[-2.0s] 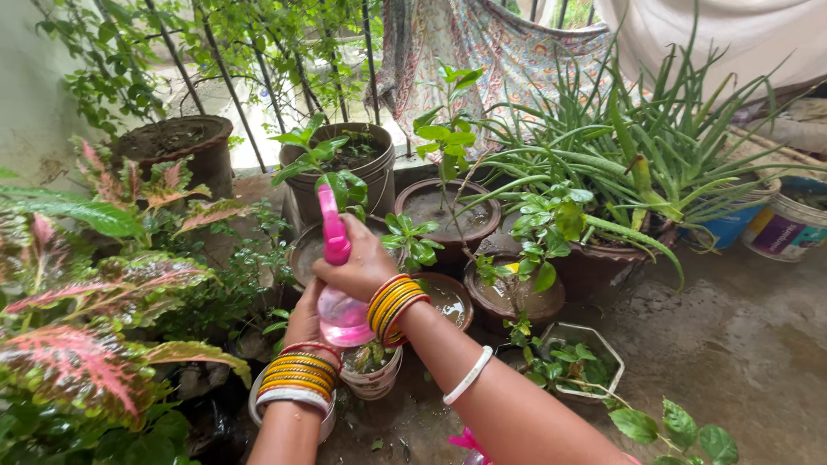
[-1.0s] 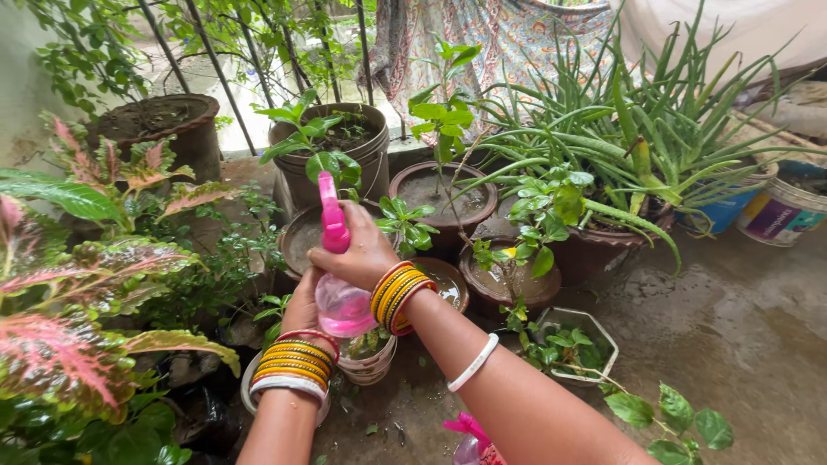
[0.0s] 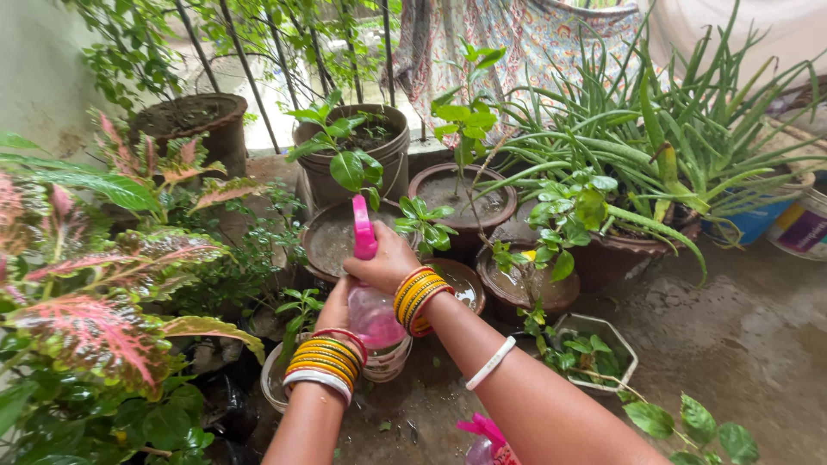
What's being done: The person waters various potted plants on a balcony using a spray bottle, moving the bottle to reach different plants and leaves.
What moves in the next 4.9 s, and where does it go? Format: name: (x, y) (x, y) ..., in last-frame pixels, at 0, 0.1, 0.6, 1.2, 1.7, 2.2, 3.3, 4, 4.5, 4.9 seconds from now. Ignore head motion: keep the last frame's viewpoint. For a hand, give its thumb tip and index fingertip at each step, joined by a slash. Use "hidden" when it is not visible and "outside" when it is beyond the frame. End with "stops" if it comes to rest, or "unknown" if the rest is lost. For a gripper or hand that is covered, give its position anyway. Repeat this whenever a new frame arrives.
left hand: (354, 268)/(370, 274) (354, 268)/(375, 276) (354, 264)/(374, 261) (345, 260)/(368, 257) (343, 261)/(365, 260) (345, 264)/(366, 261) (340, 266)/(358, 267) (337, 263)/(358, 261) (343, 266)/(365, 268) (356, 272)/(372, 275)
right hand: (348, 263)/(367, 243) (351, 265)/(365, 244) (350, 259)/(361, 225) (343, 256)/(358, 215) (344, 260)/(361, 232) (346, 258)/(359, 223) (336, 266)/(347, 228) (334, 262)/(350, 229) (339, 266)/(358, 234) (353, 265)/(374, 239)

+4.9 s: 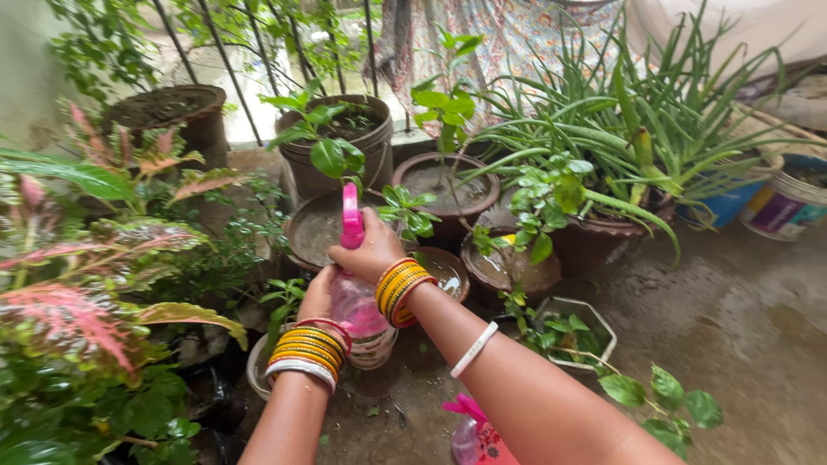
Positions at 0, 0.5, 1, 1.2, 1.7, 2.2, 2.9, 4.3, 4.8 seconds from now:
pink spray bottle: (353, 292) (375, 295) (382, 295) (377, 295) (366, 301) (342, 294) (292, 249) outside outside
left hand: (337, 258)/(354, 260) (368, 259)/(392, 271) (372, 268)/(392, 281) (369, 268)/(388, 283) (353, 271)/(378, 280) (330, 265)/(354, 269) (325, 266)/(279, 215) outside outside
right hand: (334, 250)/(354, 224) (364, 252)/(384, 242) (375, 257)/(398, 250) (372, 255)/(392, 249) (352, 261)/(368, 248) (319, 255)/(338, 226) (263, 208)/(277, 160) outside outside

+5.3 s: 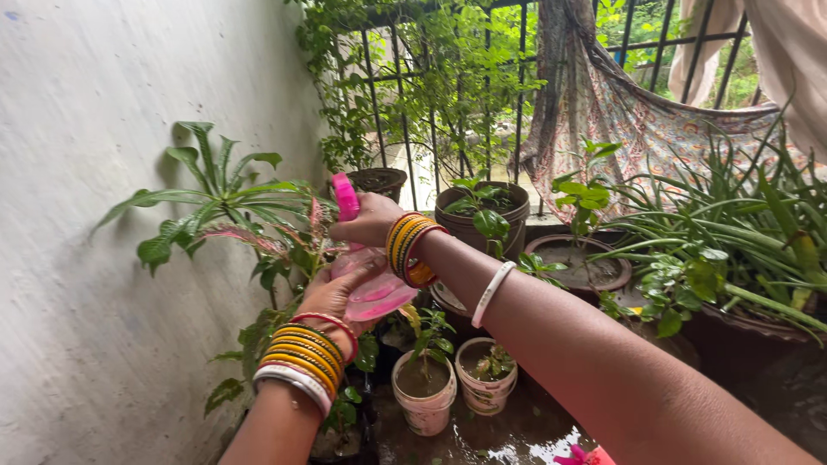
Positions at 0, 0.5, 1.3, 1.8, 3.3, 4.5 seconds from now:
pink spray bottle: (363, 269) (426, 293) (418, 337) (419, 344) (420, 340) (428, 348)
left hand: (376, 264)/(365, 248) (429, 286)/(417, 283) (423, 322)/(414, 311) (409, 326)/(421, 324) (403, 319)/(418, 315) (411, 323)/(426, 321)
right hand: (336, 234)/(349, 231) (401, 266)/(414, 259) (394, 307)/(403, 280) (399, 316)/(411, 291) (406, 311)/(414, 281) (412, 317)/(420, 290)

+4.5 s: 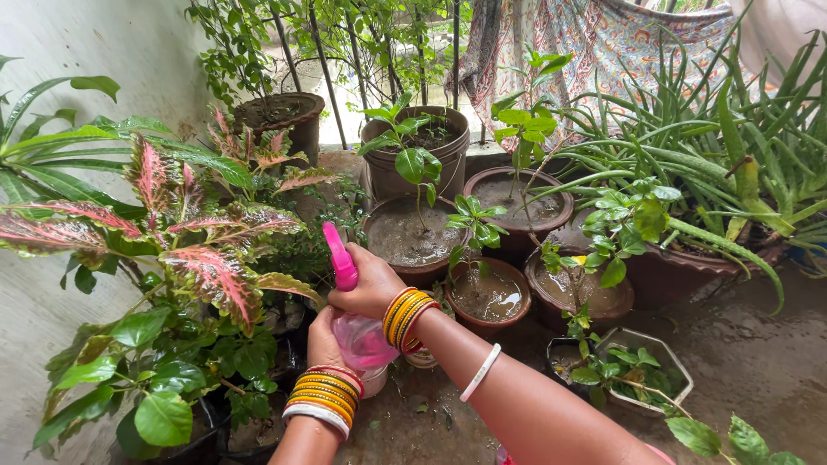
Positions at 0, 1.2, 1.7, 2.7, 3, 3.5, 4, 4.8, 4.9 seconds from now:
pink spray bottle: (357, 328) (408, 309) (383, 316) (344, 333) (351, 327) (371, 323) (372, 329) (368, 310) (375, 307)
left hand: (336, 299)/(355, 295) (387, 277)/(400, 277) (364, 285)/(382, 283) (322, 298)/(343, 294) (333, 297)/(357, 291) (353, 293)/(373, 291) (352, 302)/(375, 303) (346, 280)/(355, 272) (354, 280)/(361, 270)
right hand: (333, 296)/(342, 260) (386, 278)/(386, 232) (359, 283)/(368, 242) (317, 302)/(322, 258) (328, 297)/(334, 253) (346, 291)/(356, 259) (344, 300)/(352, 276) (344, 272)/(354, 234) (351, 271)/(357, 226)

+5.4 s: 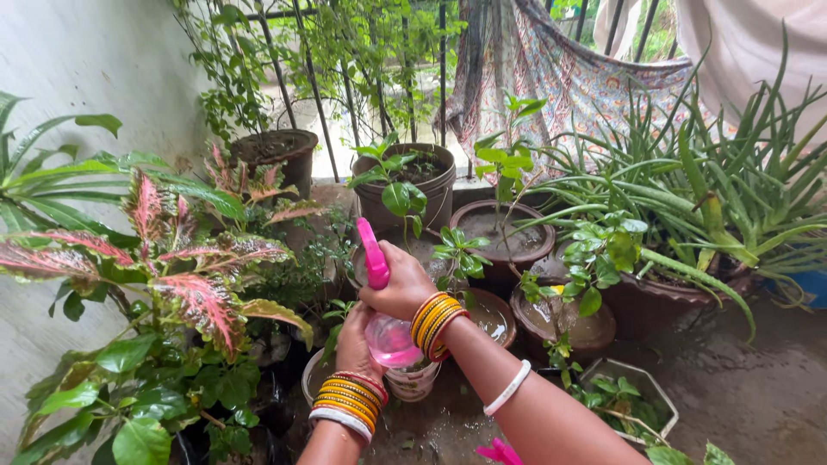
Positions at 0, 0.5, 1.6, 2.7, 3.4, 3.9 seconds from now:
pink spray bottle: (388, 327) (412, 293) (412, 309) (434, 315) (390, 245) (317, 218)
left hand: (367, 301)/(376, 292) (390, 270)/(396, 270) (399, 282)/(409, 280) (427, 291)/(438, 297) (376, 217)/(389, 220) (298, 178)/(313, 186)
right hand: (364, 290)/(372, 258) (398, 256)/(410, 221) (401, 273)/(417, 236) (427, 277)/(443, 263) (373, 201)/(390, 183) (289, 167)/(307, 148)

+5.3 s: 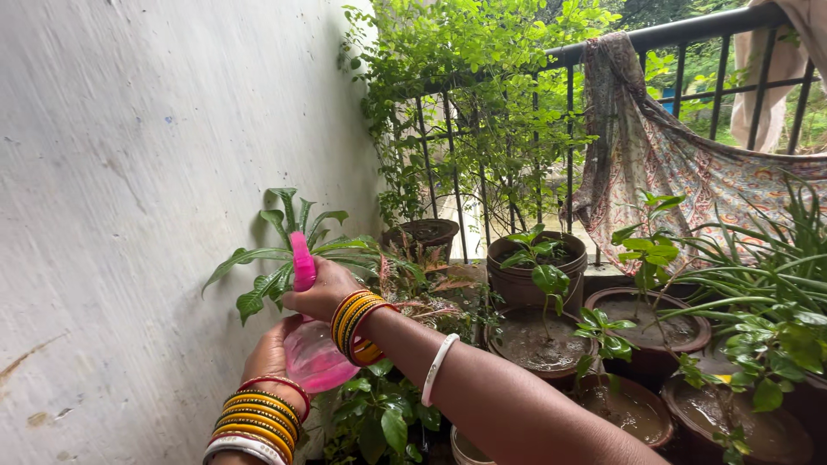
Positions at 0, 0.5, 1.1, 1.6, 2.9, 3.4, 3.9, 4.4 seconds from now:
pink spray bottle: (313, 338) (339, 332) (416, 320) (456, 312) (519, 342) (530, 345) (539, 358) (541, 358)
left hand: (291, 307)/(304, 308) (311, 310)/(322, 313) (390, 294)/(403, 294) (432, 293)/(443, 294) (496, 320)/(499, 316) (511, 323)/(512, 319) (523, 337)/(525, 333) (523, 336)/(527, 333)
right hand: (288, 300)/(303, 282) (312, 298)/(325, 288) (383, 291)/(380, 282) (428, 287)/(429, 279) (496, 311)/(500, 270) (512, 314)/(518, 284) (527, 325)/(538, 298) (520, 324)/(537, 285)

